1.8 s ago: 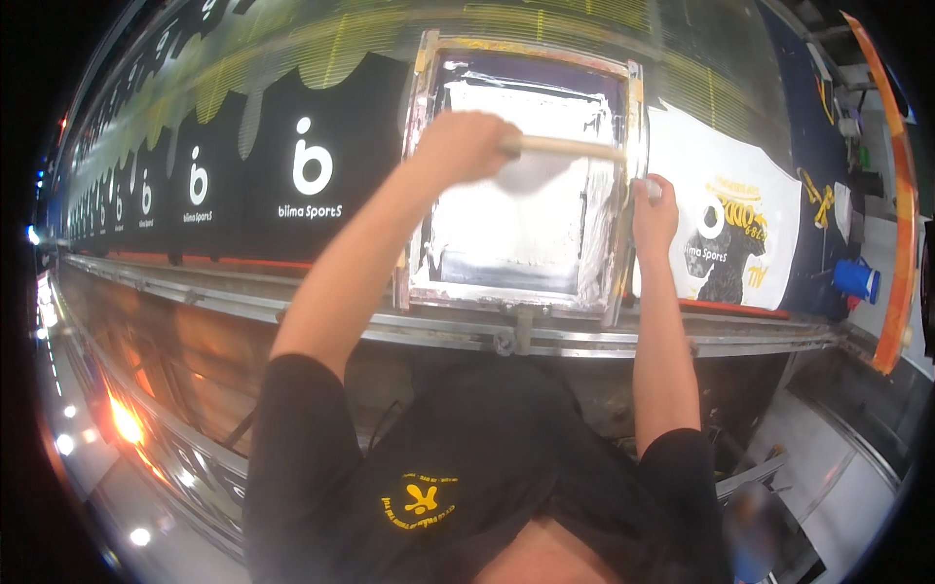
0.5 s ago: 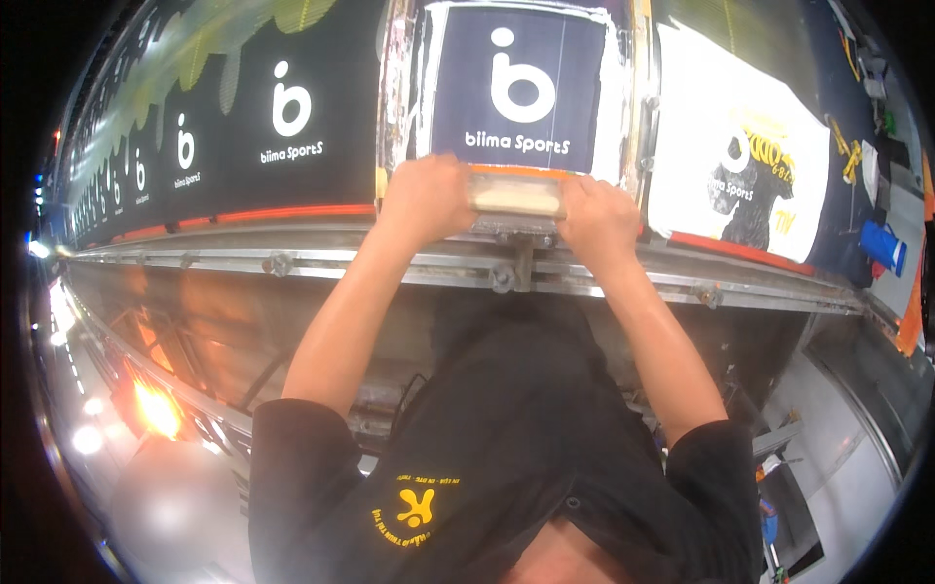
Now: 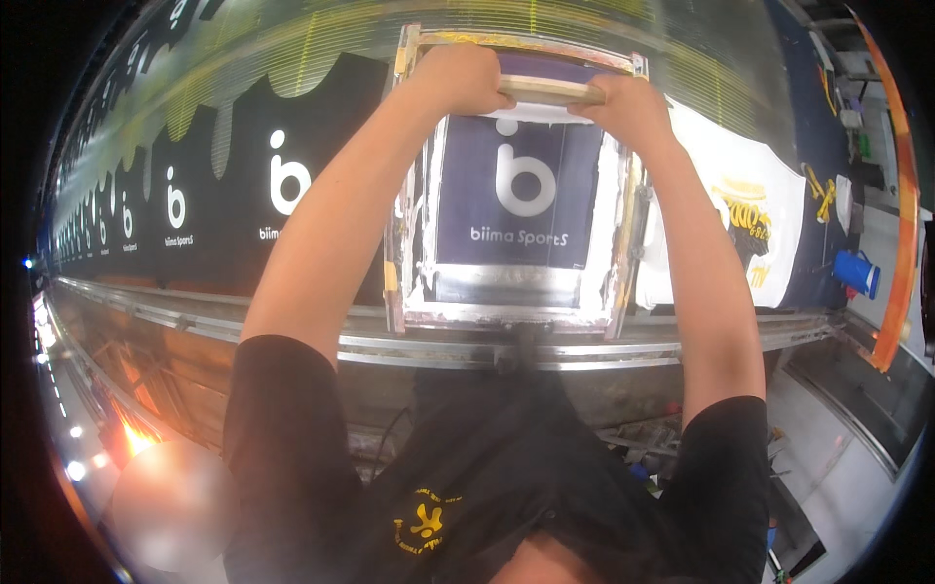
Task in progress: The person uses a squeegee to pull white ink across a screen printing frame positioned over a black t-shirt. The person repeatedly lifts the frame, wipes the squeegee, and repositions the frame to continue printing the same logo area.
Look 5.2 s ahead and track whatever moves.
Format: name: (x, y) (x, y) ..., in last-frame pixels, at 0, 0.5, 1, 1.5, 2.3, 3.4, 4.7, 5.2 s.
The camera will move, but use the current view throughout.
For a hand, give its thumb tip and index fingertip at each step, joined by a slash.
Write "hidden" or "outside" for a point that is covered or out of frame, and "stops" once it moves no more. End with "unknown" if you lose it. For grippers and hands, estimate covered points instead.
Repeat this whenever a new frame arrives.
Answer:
wooden-handled squeegee: (541, 91) (532, 186) (515, 304) (538, 124) (515, 294) (551, 79) (302, 303) (307, 86)
screen printing frame: (519, 182) (519, 182) (519, 182) (519, 182) (519, 182) (524, 179) (292, 197) (311, 183)
left hand: (510, 107)/(476, 97) (496, 201)/(466, 185) (460, 316)/(469, 286) (496, 142)/(473, 127) (482, 299)/(464, 283) (532, 97)/(506, 75) (266, 300)/(278, 276) (277, 109)/(275, 97)
right hand: (570, 112)/(595, 107) (549, 198)/(582, 189) (561, 318)/(560, 299) (577, 146)/(593, 138) (549, 302)/(567, 292) (652, 180)/(651, 184) (428, 162)/(447, 155) (406, 169)/(439, 162)

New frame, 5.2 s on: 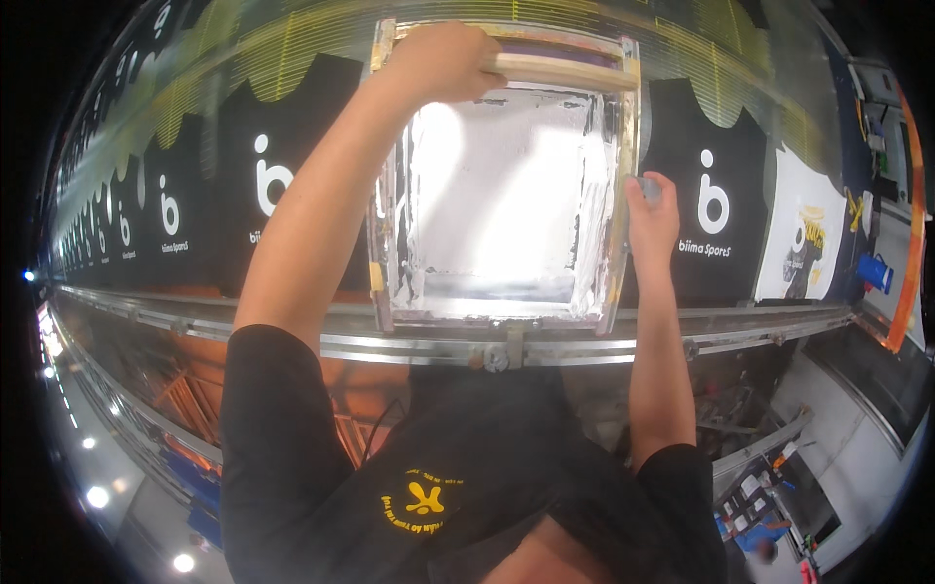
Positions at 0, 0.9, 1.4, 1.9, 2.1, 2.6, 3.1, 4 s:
wooden-handled squeegee: (544, 70) (513, 223) (522, 179) (527, 99) (516, 197) (519, 216) (528, 85) (531, 209)
left hand: (497, 84)/(482, 69) (473, 230)/(457, 219) (485, 195)/(455, 185) (486, 107)/(455, 92) (469, 208)/(452, 198) (476, 234)/(448, 225) (490, 104)/(459, 91) (479, 223)/(473, 210)
right hand: (628, 182)/(646, 179) (538, 233)/(560, 220) (543, 198)/(572, 189) (539, 119)/(572, 110) (535, 213)/(562, 197) (537, 237)/(565, 224) (541, 105)/(573, 99) (632, 204)/(635, 197)

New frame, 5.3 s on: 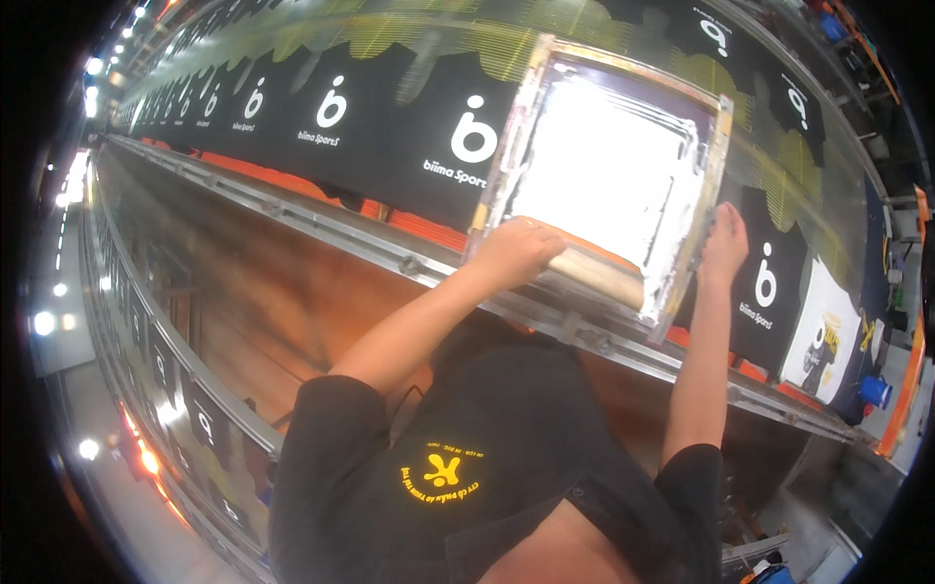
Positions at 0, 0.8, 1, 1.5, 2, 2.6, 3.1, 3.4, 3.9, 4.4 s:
wooden-handled squeegee: (579, 266) (490, 112) (520, 86) (506, 90) (449, 212) (523, 89) (470, 196) (458, 206) (523, 83) (483, 184)
screen printing frame: (602, 182) (477, 159) stops
left hand: (542, 256)/(561, 244) (463, 111)/(464, 105) (493, 89)/(484, 79) (487, 97)/(480, 88) (414, 206)/(421, 198) (500, 98)/(487, 83) (436, 196)/(429, 186) (430, 206)/(420, 195) (502, 91)/(491, 80) (450, 185)/(443, 179)
right hand: (722, 206)/(720, 203) (578, 168)/(593, 170) (582, 176)/(597, 180) (516, 107)/(536, 103) (472, 225)/(481, 219) (527, 101)/(552, 100) (491, 215)/(502, 205) (476, 222)/(493, 218) (529, 98)/(558, 94) (501, 201)/(515, 188)

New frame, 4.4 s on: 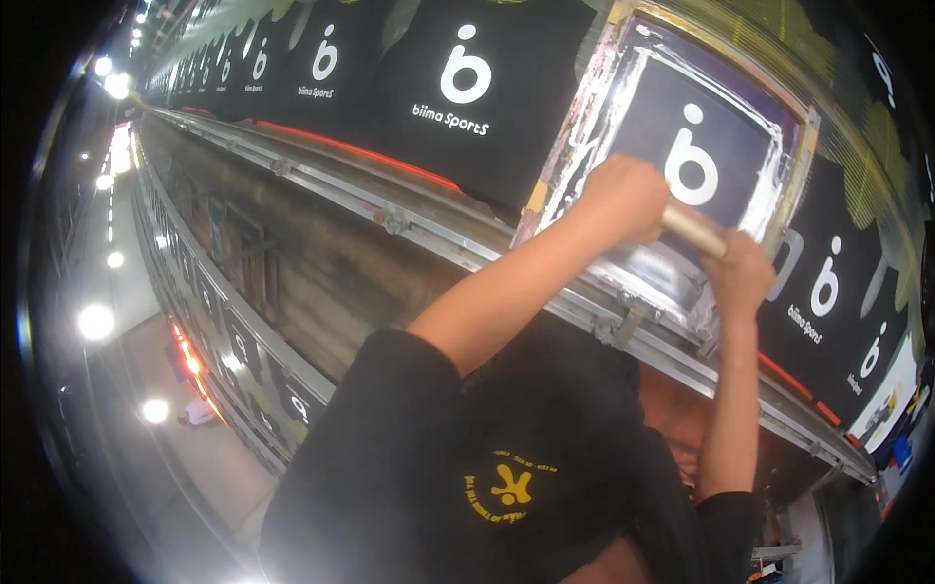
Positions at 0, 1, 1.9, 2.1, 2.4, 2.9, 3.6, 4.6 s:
wooden-handled squeegee: (687, 226) (740, 107) (628, 256) (531, 207) (439, 176) (482, 37) (503, 8) (496, 15)
screen printing frame: (675, 175) (683, 173) (663, 161) (555, 100) (461, 80) (479, 84) (454, 77) (454, 77)
left hand: (648, 222)/(638, 207) (707, 96)/(702, 83) (586, 251)/(613, 231) (486, 200)/(516, 182) (406, 176)/(429, 155) (441, 48)/(460, 37) (465, 18)/(459, 6) (458, 24)/(447, 14)
right hand: (699, 246)/(721, 241) (794, 233)/(786, 236) (819, 203)/(813, 201) (735, 144)/(735, 146) (634, 109)/(645, 110) (612, 101)/(637, 108) (517, 27)/(550, 27) (518, 34)/(547, 32)

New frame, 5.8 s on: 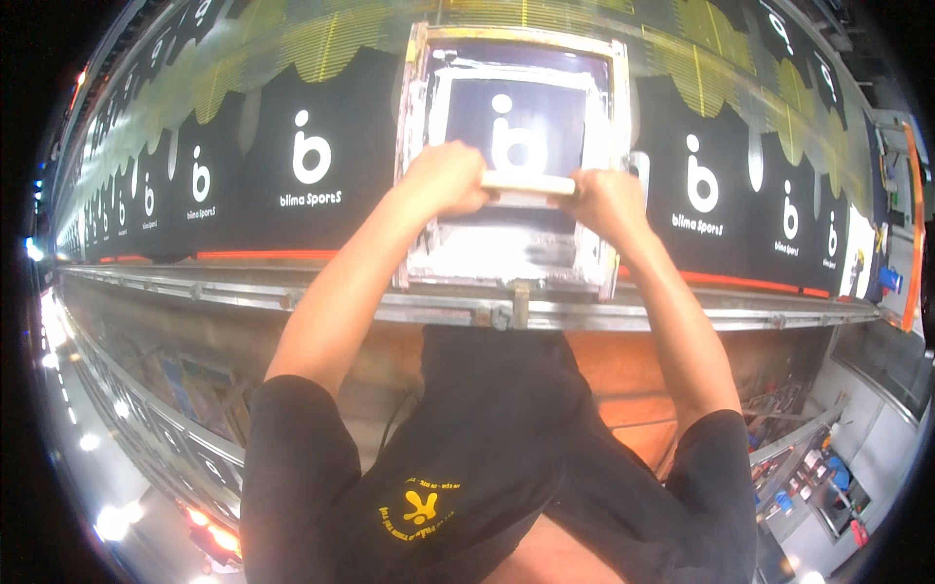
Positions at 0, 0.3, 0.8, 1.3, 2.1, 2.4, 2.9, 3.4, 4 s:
wooden-handled squeegee: (526, 184) (534, 71) (524, 178) (520, 232) (538, 78) (522, 152) (452, 254) (294, 256) (354, 198)
screen printing frame: (514, 161) (514, 161) (514, 161) (514, 161) (523, 160) (525, 166) (452, 141) (305, 157) (320, 183)
left hand: (488, 200)/(466, 191) (505, 87)/(482, 78) (487, 186)/(473, 174) (481, 236)/(487, 227) (503, 87)/(509, 77) (486, 160)/(501, 141) (420, 267)/(434, 241) (275, 264)/(284, 249) (344, 181)/(349, 192)
right hand: (552, 204)/(579, 195) (558, 86)/(578, 81) (551, 190)/(568, 183) (559, 233)/(568, 218) (648, 157)/(645, 162) (658, 137)/(652, 146) (605, 115)/(608, 116) (429, 130)/(445, 125) (410, 141)/(435, 139)

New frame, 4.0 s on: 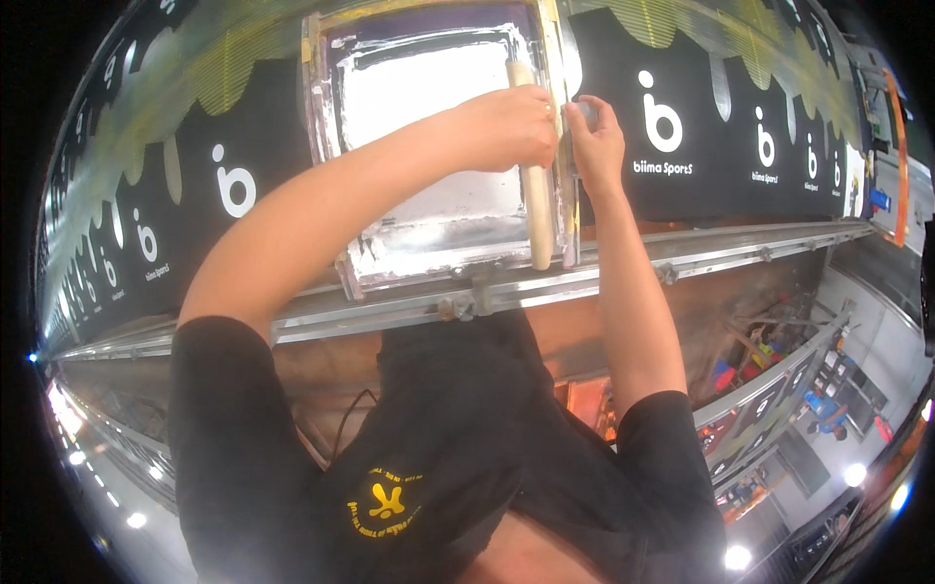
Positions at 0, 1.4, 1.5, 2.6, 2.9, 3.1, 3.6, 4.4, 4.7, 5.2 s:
wooden-handled squeegee: (533, 168) (457, 37) (456, 37) (454, 232) (429, 147) (442, 43) (462, 172) (447, 62) (447, 45) (470, 225)
screen printing frame: (441, 153) (447, 142) (448, 141) (441, 135) stops
left hand: (515, 148)/(523, 160) (426, 53)/(413, 44) (421, 56)/(405, 47) (405, 253)/(402, 230) (386, 172)/(377, 158) (405, 72)/(382, 71) (421, 196)/(407, 179) (408, 89)/(387, 87) (415, 69)/(388, 62) (441, 244)/(421, 232)
right hand: (568, 106)/(581, 103) (572, 113)/(591, 108) (572, 112)/(592, 108) (506, 233)/(506, 224) (488, 145)/(498, 140) (481, 54)/(502, 47) (506, 178)/(521, 164) (484, 74)/(511, 65) (473, 58)/(508, 46) (512, 227)/(525, 214)

